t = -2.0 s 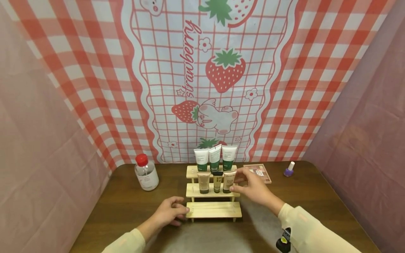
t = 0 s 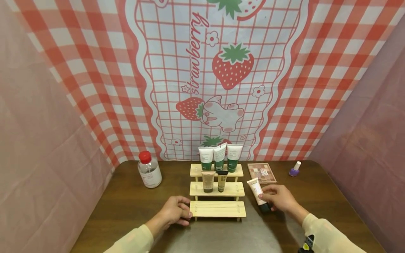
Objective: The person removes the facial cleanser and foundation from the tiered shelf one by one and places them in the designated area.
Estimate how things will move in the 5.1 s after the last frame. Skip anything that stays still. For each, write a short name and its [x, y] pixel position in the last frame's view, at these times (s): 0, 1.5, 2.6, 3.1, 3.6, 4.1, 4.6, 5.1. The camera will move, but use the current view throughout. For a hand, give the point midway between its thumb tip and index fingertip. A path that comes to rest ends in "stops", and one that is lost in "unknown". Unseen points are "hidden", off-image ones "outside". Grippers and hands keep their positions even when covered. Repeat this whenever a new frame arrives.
slim gold foundation tube: [222, 181] [222, 181] [222, 182] [224, 181] [247, 174] [266, 185] [268, 198] [268, 200]
right hand: [259, 194] [251, 180] [223, 183] [224, 182] [245, 173] [264, 183] [266, 195] [266, 197]

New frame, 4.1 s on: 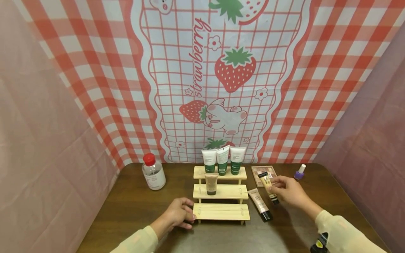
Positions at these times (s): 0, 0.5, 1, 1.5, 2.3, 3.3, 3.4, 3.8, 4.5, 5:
slim gold foundation tube: [269, 188] [271, 200] stops
beige foundation tube with black cap: [211, 184] [211, 184] [211, 184] [211, 184] [211, 184] [212, 183] [211, 184] [211, 184] [257, 177] [286, 191]
right hand: [268, 186] [270, 197] [270, 200] [270, 200] [247, 179] [214, 185] [214, 185] [214, 185] [256, 175] [285, 189]

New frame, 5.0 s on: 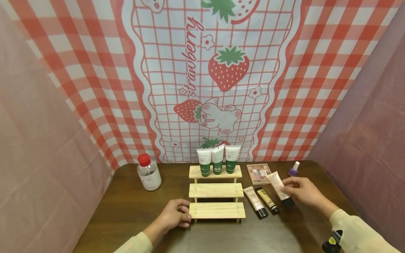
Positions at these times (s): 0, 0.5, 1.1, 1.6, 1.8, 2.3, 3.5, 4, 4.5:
beige foundation tube with black cap: [280, 188] [281, 200] stops
white and green cleanser tube: [232, 159] [232, 159] [232, 159] [232, 159] [232, 159] [232, 159] [232, 159] [237, 160] [262, 178]
right hand: [279, 186] [281, 196] [281, 197] [282, 192] [277, 182] [247, 161] [234, 160] [240, 162] [263, 179]

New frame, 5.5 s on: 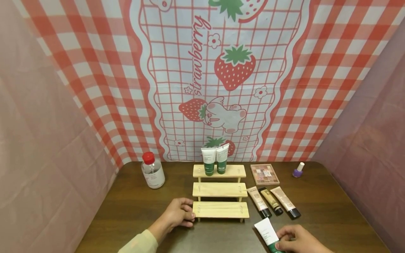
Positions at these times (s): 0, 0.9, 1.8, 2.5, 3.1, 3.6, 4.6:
white and green cleanser tube: [222, 159] [222, 159] [222, 159] [222, 158] [222, 159] [232, 156] [286, 220]
right hand: [276, 241] [273, 241] [236, 168] [224, 160] [223, 161] [234, 157] [288, 216]

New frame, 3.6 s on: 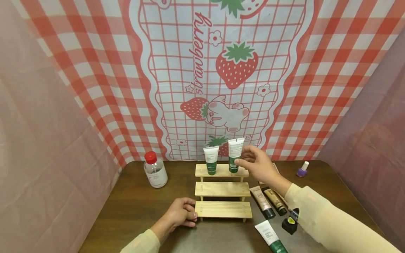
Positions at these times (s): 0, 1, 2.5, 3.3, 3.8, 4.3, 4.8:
white and green cleanser tube: [235, 155] [290, 220] [291, 238] [293, 242] stops
right hand: [236, 157] [293, 217] [298, 235] [238, 166] [216, 160] stops

